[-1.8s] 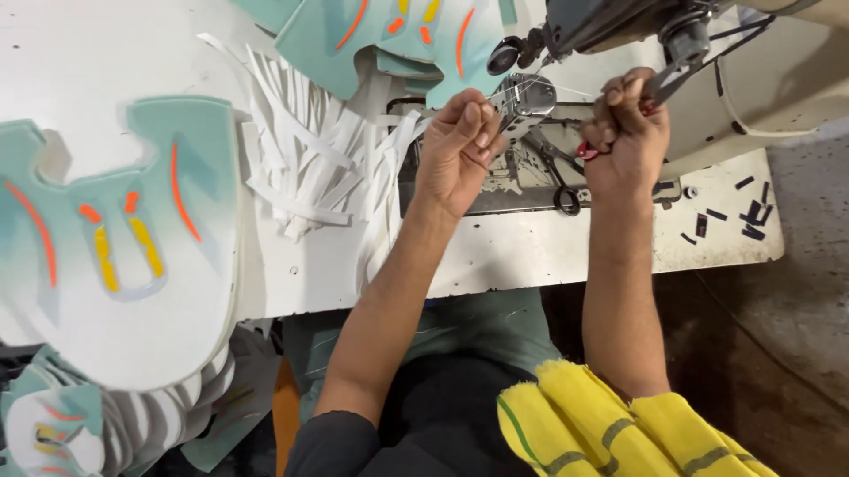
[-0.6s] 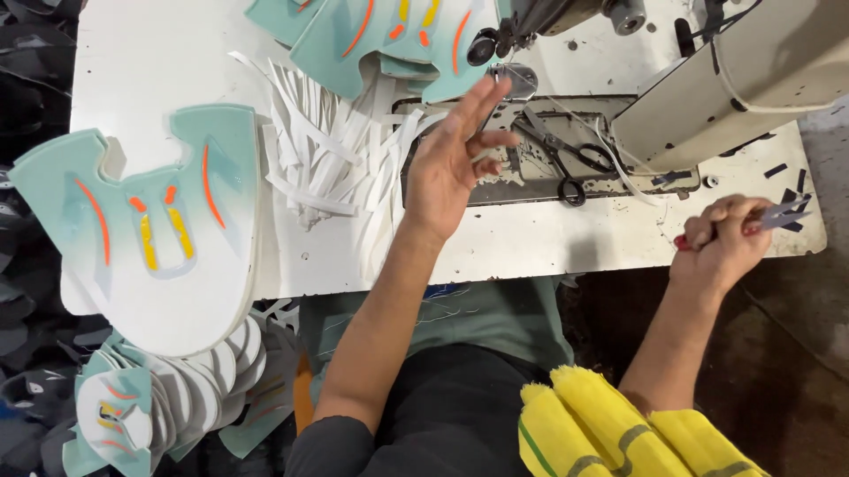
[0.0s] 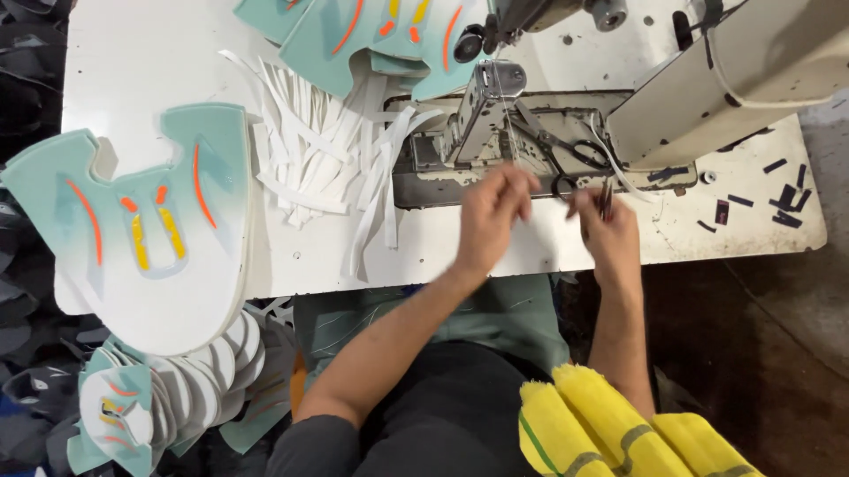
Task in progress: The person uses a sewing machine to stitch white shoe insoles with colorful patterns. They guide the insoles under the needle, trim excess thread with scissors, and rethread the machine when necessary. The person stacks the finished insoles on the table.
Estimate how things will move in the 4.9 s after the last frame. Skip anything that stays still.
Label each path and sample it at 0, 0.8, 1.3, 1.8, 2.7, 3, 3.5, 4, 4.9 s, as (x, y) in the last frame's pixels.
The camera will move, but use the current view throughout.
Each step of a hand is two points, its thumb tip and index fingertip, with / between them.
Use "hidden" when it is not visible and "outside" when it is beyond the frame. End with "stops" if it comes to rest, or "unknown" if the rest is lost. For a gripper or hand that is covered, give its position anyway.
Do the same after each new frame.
red-handled thread snips: (604, 207) (591, 166) (565, 162) (570, 164) (538, 93) (536, 105) (526, 133) (538, 120) (520, 157)
mint and white shoe upper: (154, 231) (154, 231) (154, 231) (154, 231) (313, 231) (376, 244) (392, 233) (381, 231) (401, 230)
left hand: (522, 184)/(529, 190) (474, 89)/(459, 33) (428, 155)/(396, 76) (262, 212)/(154, 201) (290, 329)/(261, 284) (348, 323)/(331, 279) (353, 320)/(334, 274) (358, 314)/(340, 274) (383, 301)/(359, 263)
right hand: (571, 203)/(563, 206) (594, 141)/(593, 128) (574, 134)/(573, 123) (573, 139)/(570, 131) (528, 72)/(521, 52) (517, 99)/(510, 85) (500, 123)/(487, 137) (506, 105)/(503, 109) (488, 59)/(491, 61)

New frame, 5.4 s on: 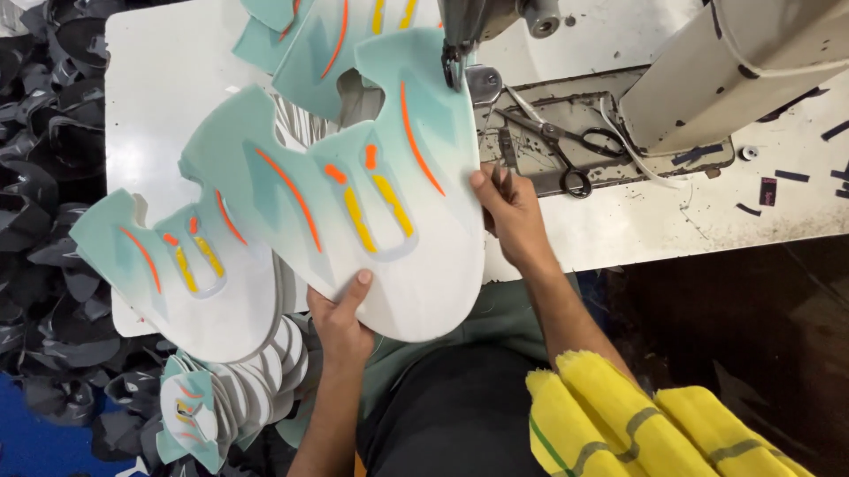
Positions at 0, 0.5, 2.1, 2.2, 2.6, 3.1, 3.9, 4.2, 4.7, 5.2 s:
red-handled thread snips: (501, 183) (498, 137) (517, 208) (515, 214) (512, 219) (517, 251) (371, 231) (474, 249) (505, 159) (518, 146)
mint and white shoe upper: (387, 16) (387, 16) hidden hidden hidden (114, 25) (81, 95) (158, 22) (292, 42) (292, 42)
mint and white shoe upper: (371, 208) (366, 150) (357, 100) (357, 100) (357, 100) (357, 100) (357, 100) (357, 100) (378, 99) (352, 94)
left hand: (368, 274)/(345, 238) (338, 201)/(313, 166) (313, 104)/(255, 72) (352, 34)/outside unknown
right hand: (484, 165)/(471, 185) (471, 130)/(460, 144) (504, 197)/(481, 210) (503, 206)/(483, 217) (494, 210)/(479, 220) (541, 216)/(498, 225) (374, 203)/(362, 243) (464, 234)/(449, 246) (475, 148)/(467, 164) (484, 143)/(491, 169)

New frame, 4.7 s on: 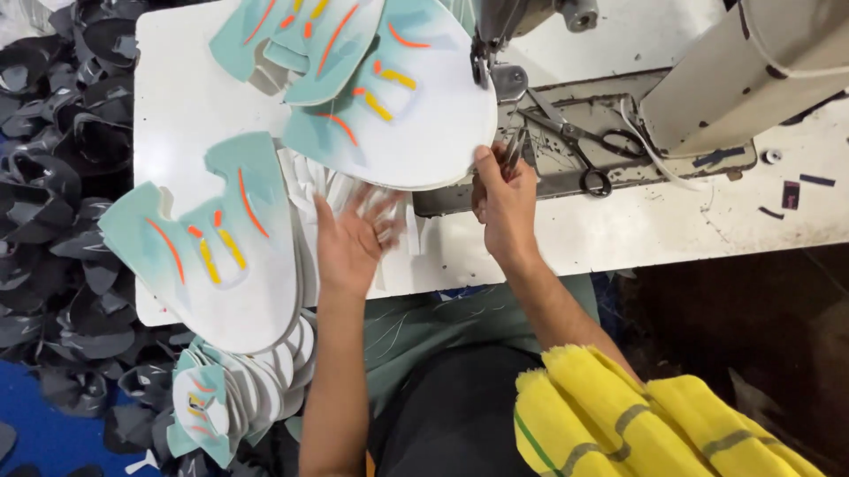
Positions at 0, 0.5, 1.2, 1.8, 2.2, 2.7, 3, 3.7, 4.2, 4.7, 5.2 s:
red-handled thread snips: (512, 155) (526, 142) (512, 124) (506, 131) (505, 140) (513, 127) (509, 131) (510, 142) (515, 139) (515, 151) (467, 211)
mint and white shoe upper: (385, 90) (357, 85) (333, 49) (326, 106) (367, 163) (381, 139) (380, 117) (372, 50) (362, 25) (420, 30) (428, 17)
mint and white shoe upper: (218, 253) (218, 253) (218, 253) (218, 253) (218, 253) (218, 253) (218, 253) (218, 253) (218, 253) (218, 253) (203, 263)
left hand: (326, 191)/(377, 180) (363, 180)/(323, 150) (326, 131)/(322, 122) (381, 197)/(357, 174) (280, 266)/(346, 203) (405, 259)/(362, 200) (426, 235)/(365, 174) (425, 153)/(350, 110) (422, 101)/(346, 63) (415, 32)/outside (212, 286)/(133, 314)
right hand: (482, 143)/(473, 160) (491, 139)/(497, 165) (480, 117)/(472, 136) (474, 124)/(472, 150) (471, 134)/(469, 151) (481, 127)/(476, 136) (480, 128)/(467, 126) (481, 135)/(468, 140) (485, 126)/(472, 132) (488, 139)/(473, 151) (447, 204)/(436, 217)

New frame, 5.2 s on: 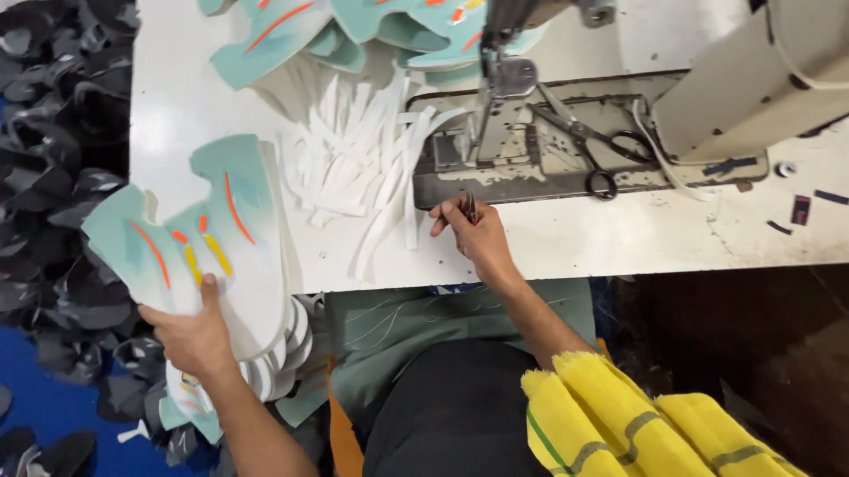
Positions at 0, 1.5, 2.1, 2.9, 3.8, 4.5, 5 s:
red-handled thread snips: (468, 211) (514, 125) (522, 143) hidden (510, 175) (505, 154) (504, 132)
mint and white shoe upper: (431, 19) (431, 19) (431, 19) outside outside stops
mint and white shoe upper: (203, 257) (395, 255) (404, 210) (417, 205) (415, 201) (382, 186) (376, 119)
left hand: (211, 280)/(133, 306) (366, 313)/(341, 272) (357, 266)/(307, 240) outside (357, 103)/(325, 68) (358, 230)/(335, 192) (349, 167)/(327, 140)
right hand: (447, 203)/(436, 216) (486, 127)/(472, 147) (492, 137)/(475, 146) (540, 41)/(571, 36) (492, 162)/(490, 155) (475, 148)/(462, 162) (480, 128)/(459, 136)

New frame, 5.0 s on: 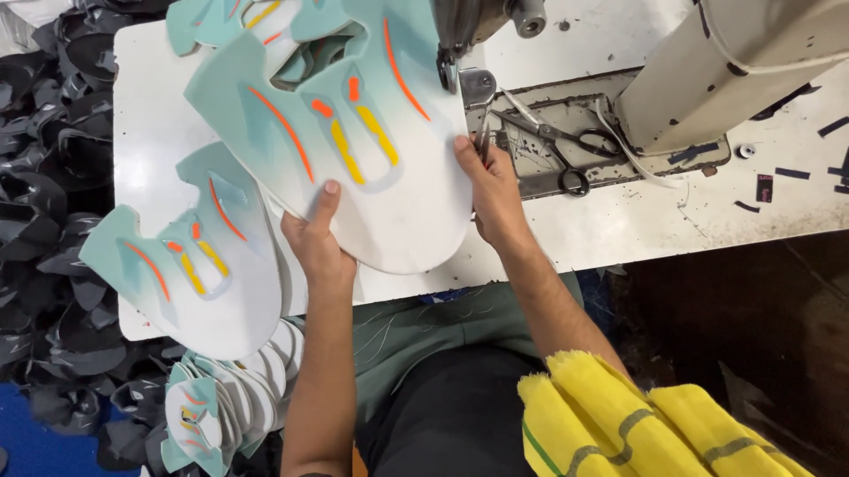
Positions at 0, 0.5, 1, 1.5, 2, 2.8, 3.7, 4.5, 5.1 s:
red-handled thread snips: (483, 143) (475, 133) (479, 130) (485, 129) (489, 133) (489, 135) (491, 136) (493, 133) (464, 195)
mint and white shoe upper: (358, 138) (348, 80) (322, 65) (297, 90) (332, 165) (359, 138) (342, 54) (335, 20) (373, 29)
left hand: (336, 185)/(315, 160) (326, 127)/(307, 104) (310, 127)/(300, 107) (334, 173)/(308, 149) (284, 243)/(325, 199) (399, 242)/(360, 197) (399, 134)/(345, 95) (384, 43)/(330, 11) (220, 315)/(153, 343)
right hand: (459, 140)/(441, 149) (456, 128)/(445, 151) (455, 123)/(460, 147) (453, 125)/(450, 140) (450, 139)/(442, 136) (461, 132)/(449, 127) (460, 131)/(452, 141) (461, 123)/(447, 131) (440, 193)/(433, 204)

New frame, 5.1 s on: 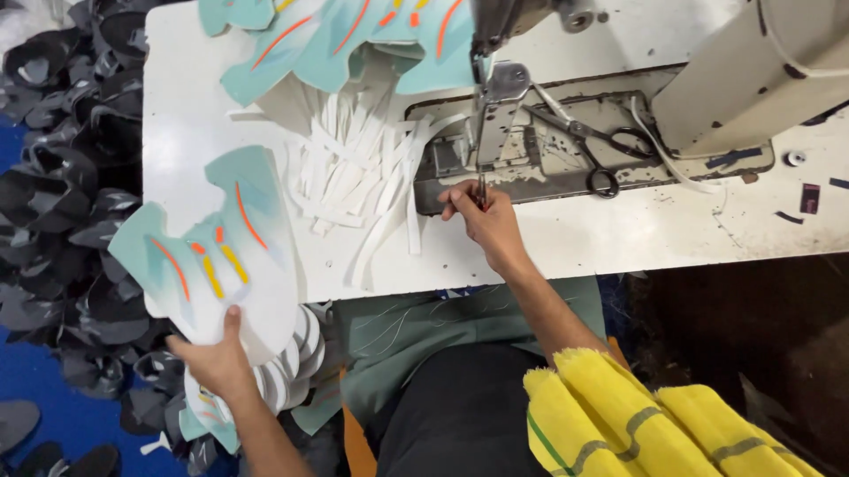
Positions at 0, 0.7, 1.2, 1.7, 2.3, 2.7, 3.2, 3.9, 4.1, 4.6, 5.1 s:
red-handled thread snips: (482, 195) (533, 146) (511, 118) (508, 136) (572, 104) (569, 88) (566, 66) (500, 171) (500, 157) (498, 136) (498, 132)
mint and white shoe upper: (398, 19) (398, 19) (398, 19) (398, 19) (416, 11) outside outside (293, 21) (293, 21) hidden hidden
mint and white shoe upper: (220, 265) (394, 266) (392, 257) (396, 228) (419, 213) (419, 213) (419, 213) (382, 207) (382, 194) (373, 132) (369, 79)
left hand: (232, 306)/(166, 331) (379, 344)/(364, 296) (395, 332)/(382, 290) (377, 305)/(380, 296) (365, 22)/(414, 41) (429, 15)/outside outside (349, 258)/(338, 229) (362, 246)/(348, 213) (354, 187)/(338, 160) (347, 133)/(335, 111)
right hand: (457, 192)/(449, 202) (500, 144)/(487, 140) (471, 113)/(484, 150) (476, 131)/(465, 151) (587, 84)/(552, 109) (506, 44)/(532, 25) (525, 76)/(542, 76) (476, 169)/(458, 178) (475, 152)/(461, 167) (477, 132)/(460, 149) (479, 123)/(463, 142)

